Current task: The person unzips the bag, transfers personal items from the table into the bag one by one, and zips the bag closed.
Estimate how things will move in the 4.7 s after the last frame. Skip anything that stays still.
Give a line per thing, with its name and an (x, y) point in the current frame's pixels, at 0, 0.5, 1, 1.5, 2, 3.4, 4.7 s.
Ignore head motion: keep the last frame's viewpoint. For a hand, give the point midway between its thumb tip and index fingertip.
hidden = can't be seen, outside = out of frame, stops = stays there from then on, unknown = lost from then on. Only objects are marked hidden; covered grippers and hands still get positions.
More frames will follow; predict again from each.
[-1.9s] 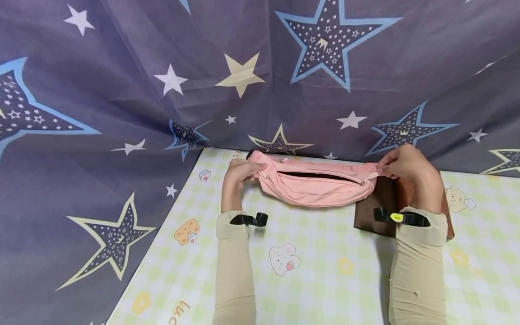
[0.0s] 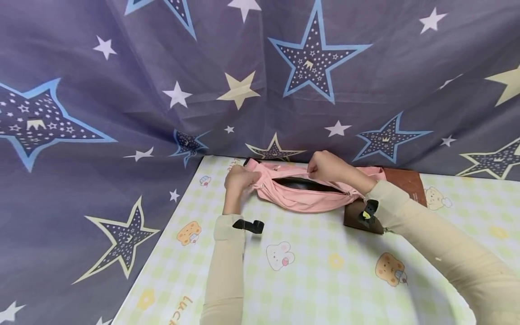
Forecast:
pink waist bag: (306, 190) (309, 192) (309, 191) (308, 185) (288, 183) (294, 207) (301, 209)
left hand: (249, 175) (280, 187) (285, 191) (278, 175) (266, 154) (276, 166) (286, 171)
right hand: (302, 176) (303, 173) (302, 174) (299, 167) (287, 163) (293, 184) (300, 188)

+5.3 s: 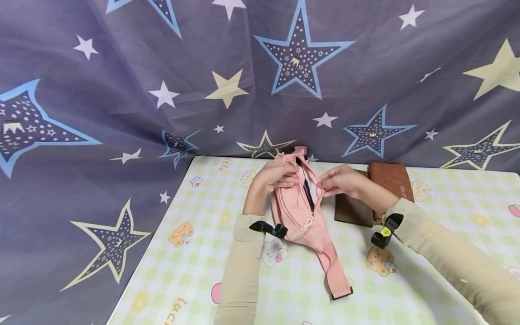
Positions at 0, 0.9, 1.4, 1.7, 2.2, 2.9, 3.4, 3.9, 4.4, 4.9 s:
right hand: (310, 184) (317, 188) (316, 188) (316, 187) (319, 183) (369, 168) (386, 183) stops

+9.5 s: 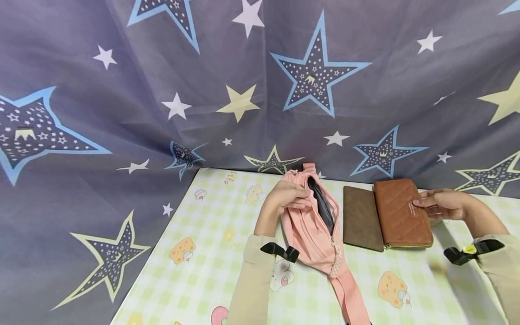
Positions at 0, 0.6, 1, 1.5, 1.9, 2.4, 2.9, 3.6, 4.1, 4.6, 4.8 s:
tan quilted zip wallet: (402, 213) (402, 210) (400, 208) (398, 198) (394, 190) (380, 177) (361, 184) (348, 195) (349, 206) stops
right hand: (402, 202) (400, 197) (400, 193) (401, 184) (399, 174) (389, 166) (369, 169) (349, 173) (344, 182) (341, 184) (340, 185)

